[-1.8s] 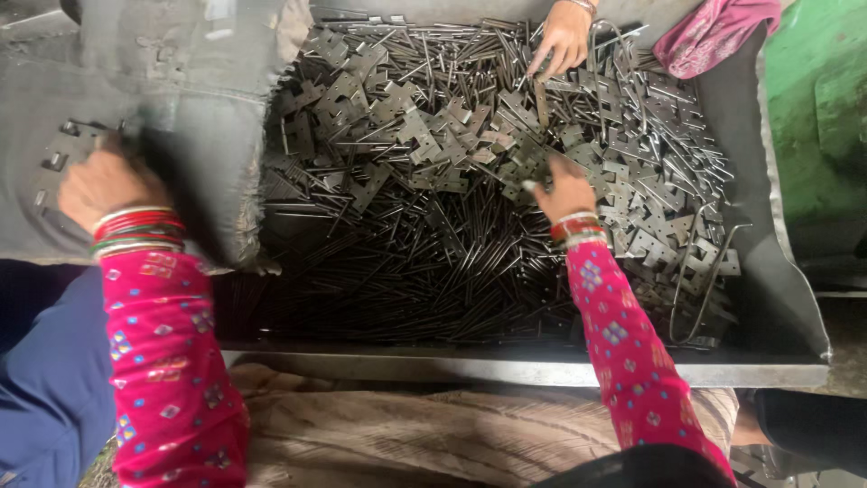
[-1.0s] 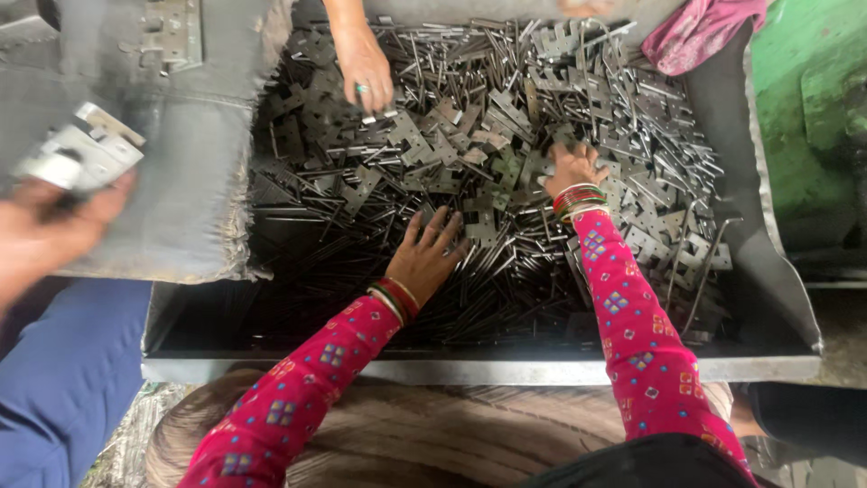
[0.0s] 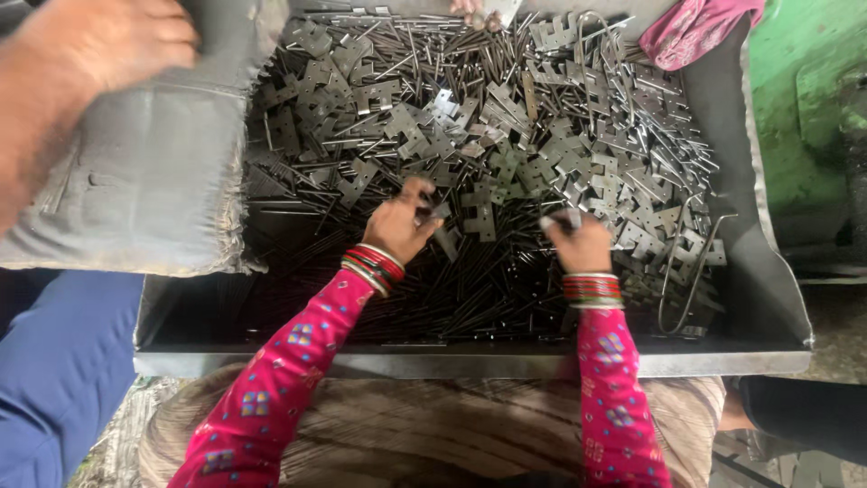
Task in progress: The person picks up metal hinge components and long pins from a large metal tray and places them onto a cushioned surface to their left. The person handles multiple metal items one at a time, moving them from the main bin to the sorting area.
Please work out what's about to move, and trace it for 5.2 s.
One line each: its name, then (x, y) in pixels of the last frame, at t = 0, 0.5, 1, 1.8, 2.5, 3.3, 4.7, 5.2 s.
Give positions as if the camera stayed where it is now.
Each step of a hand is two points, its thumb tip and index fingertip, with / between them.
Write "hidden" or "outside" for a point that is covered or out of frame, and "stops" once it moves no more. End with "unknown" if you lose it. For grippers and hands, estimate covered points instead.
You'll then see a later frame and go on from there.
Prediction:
notched steel hinge leaf: (436, 224) (439, 255) (470, 229) (381, 157) (91, 167) hidden hidden hidden
notched steel hinge leaf: (566, 221) (561, 270) (565, 266) hidden hidden hidden hidden hidden
assembled steel hinge: hidden hidden hidden hidden hidden hidden (454, 244) (132, 130)
left hand: (437, 219)/(426, 193) (430, 252)/(430, 250) (458, 229)/(450, 233) (365, 188)/(363, 167) (362, 184)/(360, 172) (502, 193)/(501, 175) (449, 256)/(443, 229) (142, 160)/(105, 126)
right hand: (546, 225)/(560, 221) (552, 253)/(544, 250) (555, 248)/(541, 247) (531, 233)/(553, 228) (579, 218)/(580, 209) (520, 243)/(525, 222) (473, 232)/(460, 228) (518, 204)/(525, 191)

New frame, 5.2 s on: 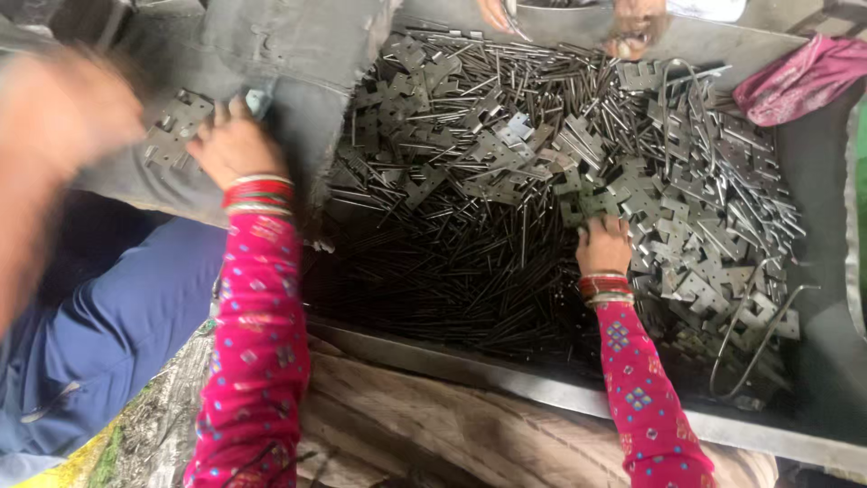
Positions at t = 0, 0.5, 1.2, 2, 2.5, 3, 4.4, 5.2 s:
assembled steel hinge: (255, 103) (244, 127) (244, 127) hidden hidden hidden hidden hidden
steel hinge with pin: hidden hidden (504, 254) (515, 255) (228, 104) (225, 134) hidden hidden
assembled steel hinge: hidden hidden hidden hidden hidden hidden (532, 264) (349, 82)
left hand: (254, 130)/(234, 97) (511, 254)/(531, 237) (495, 242)/(486, 250) (517, 278)/(513, 245) (218, 134)/(206, 119) (490, 207)/(496, 180) (534, 280)/(524, 262) (343, 122)/(327, 100)
right hand: (579, 229)/(589, 218) (611, 237)/(621, 225) (546, 222)/(570, 223) (533, 258)/(521, 241) (593, 233)/(624, 223) (665, 239)/(671, 224) (556, 260)/(532, 258) (563, 232)/(585, 213)

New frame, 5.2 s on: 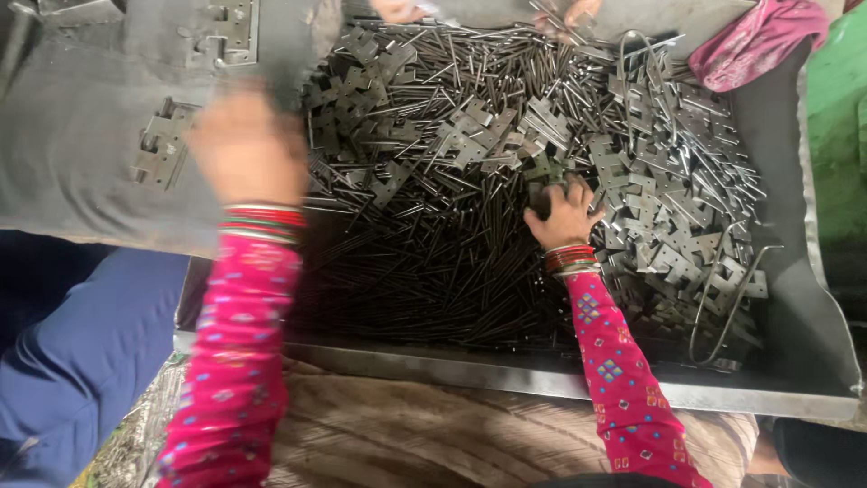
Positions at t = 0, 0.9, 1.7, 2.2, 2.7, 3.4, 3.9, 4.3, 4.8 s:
assembled steel hinge: (278, 84) (134, 133) (134, 133) hidden hidden hidden hidden hidden hidden
assembled steel hinge: hidden (495, 210) (521, 212) (220, 69) (160, 135) (160, 135) (160, 135) (160, 135) hidden
shiny steel hinge leaf: hidden hidden hidden hidden hidden (340, 168) (433, 214) (454, 185) (348, 133)
notched steel hinge leaf: hidden hidden hidden (552, 191) (577, 208) (471, 211) (551, 206) (542, 259) (337, 116)
left hand: (280, 128)/(258, 106) (378, 195)/(377, 167) (505, 233)/(510, 215) (215, 127)/(206, 90) (354, 137)/(341, 127) (346, 182)/(346, 162) (417, 201)/(418, 191) (452, 231)/(452, 190) (313, 183)/(322, 166)
right hand: (529, 214)/(549, 192) (476, 220)/(480, 211) (544, 226)/(530, 225) (540, 229)/(554, 198) (621, 230)/(622, 219) (457, 211)/(468, 201) (524, 208)/(528, 201) (550, 243)/(531, 230) (630, 263)/(661, 258)

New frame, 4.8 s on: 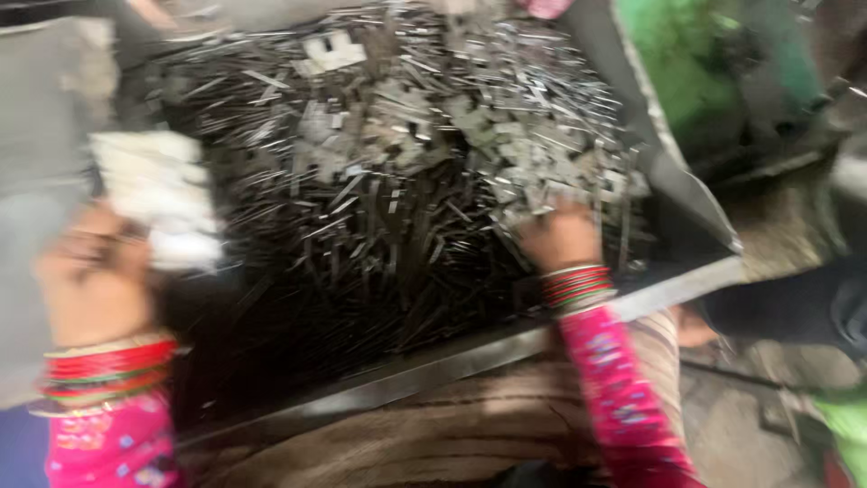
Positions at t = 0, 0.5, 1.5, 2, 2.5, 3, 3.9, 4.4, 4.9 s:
U-shaped metal tongs: (612, 221) (618, 212) (422, 245) (402, 258) (382, 270) (364, 281) (195, 278) (354, 283) (396, 236)
shiny steel hinge leaf: (160, 197) (66, 222) outside outside outside outside outside hidden hidden
notched steel hinge leaf: (135, 183) (34, 215) outside outside outside outside outside hidden hidden
left hand: (149, 259)/(153, 237) outside (389, 342)/(370, 329) outside (336, 293)/(319, 291) (428, 344)/(409, 346) (98, 273)/(101, 257) (420, 332)/(407, 335) (405, 314)/(397, 313)
right hand: (527, 224)/(552, 211) (620, 222)/(651, 220) (434, 273)/(430, 226) (229, 179)/(220, 140) (284, 192)/(260, 161) (450, 277)/(412, 236) (270, 264)/(242, 241) (453, 273)/(413, 244) (470, 285)/(460, 250)

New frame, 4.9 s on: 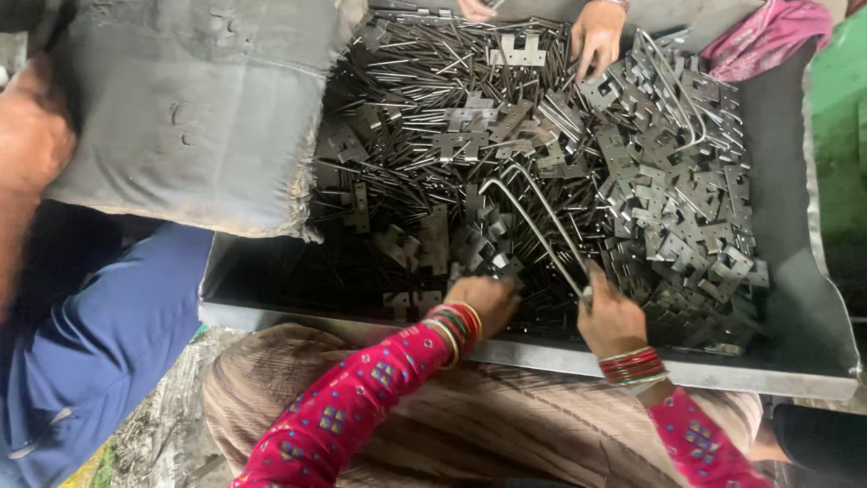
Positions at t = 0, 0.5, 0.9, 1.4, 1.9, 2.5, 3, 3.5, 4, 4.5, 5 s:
U-shaped metal tongs: (539, 228) (385, 159) (379, 207) (480, 212) (484, 186) (711, 275) (667, 276) (567, 189) (755, 293) (715, 289) (715, 289)
left hand: (521, 300)/(509, 298) (522, 305)/(523, 290) (518, 301)/(527, 282) (527, 301)/(517, 296) (508, 228)/(517, 209) (662, 269)/(699, 243) (634, 254)/(672, 246) (523, 208)/(558, 165) (717, 287)/(714, 230) (442, 232)/(436, 213) (492, 259)/(465, 227)
right hand: (585, 296)/(589, 260) (430, 183)/(425, 155) (426, 222)/(417, 191) (548, 253)/(538, 223) (523, 285)/(530, 289) (558, 300)/(567, 308) (570, 304)/(575, 304) (586, 303)/(602, 307) (570, 300)/(587, 304) (589, 261)/(605, 263) (593, 267)/(607, 253)

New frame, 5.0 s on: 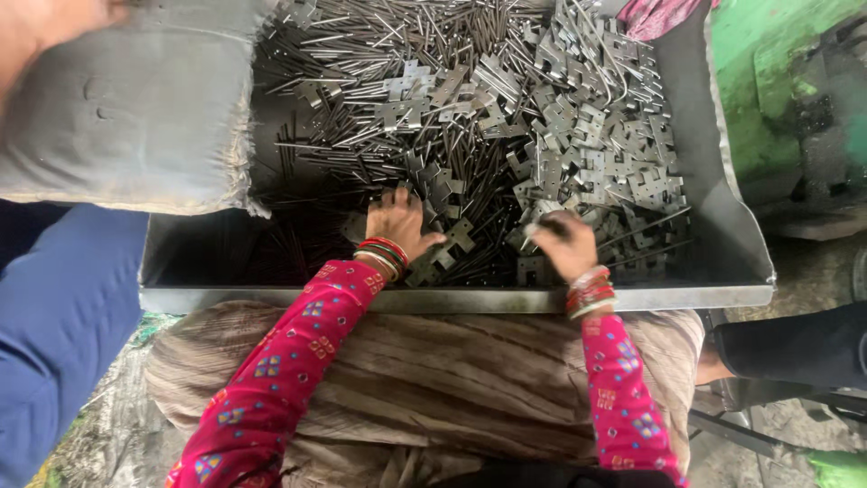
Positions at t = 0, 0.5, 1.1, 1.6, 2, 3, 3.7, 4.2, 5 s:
notched steel hinge leaf: hidden (426, 186) (407, 197) (397, 179) (399, 188) hidden (135, 115) hidden hidden
steel hinge leaf with pin: hidden hidden (482, 212) (540, 199) (521, 189) hidden (114, 113) hidden hidden
steel hinge leaf with pin: hidden hidden hidden hidden hidden (539, 221) (614, 235) (505, 256) (594, 244)
notched steel hinge leaf: hidden hidden hidden hidden hidden hidden hidden (419, 202) (425, 183)
left hand: (443, 235)/(414, 209) (434, 208)/(418, 192) (406, 173)/(407, 174) (390, 155)/(398, 157) (397, 172)/(402, 169) (140, 98)/(107, 55) (453, 243)/(433, 230) (445, 236)/(432, 214) (420, 158)/(428, 160)
right hand: (536, 232)/(547, 218) (505, 213)/(523, 220) (476, 227)/(496, 215) (516, 207)/(528, 200) (508, 195)/(511, 192) (511, 257)/(525, 239) (670, 228)/(613, 219) (513, 275)/(510, 258) (597, 227)/(585, 225)

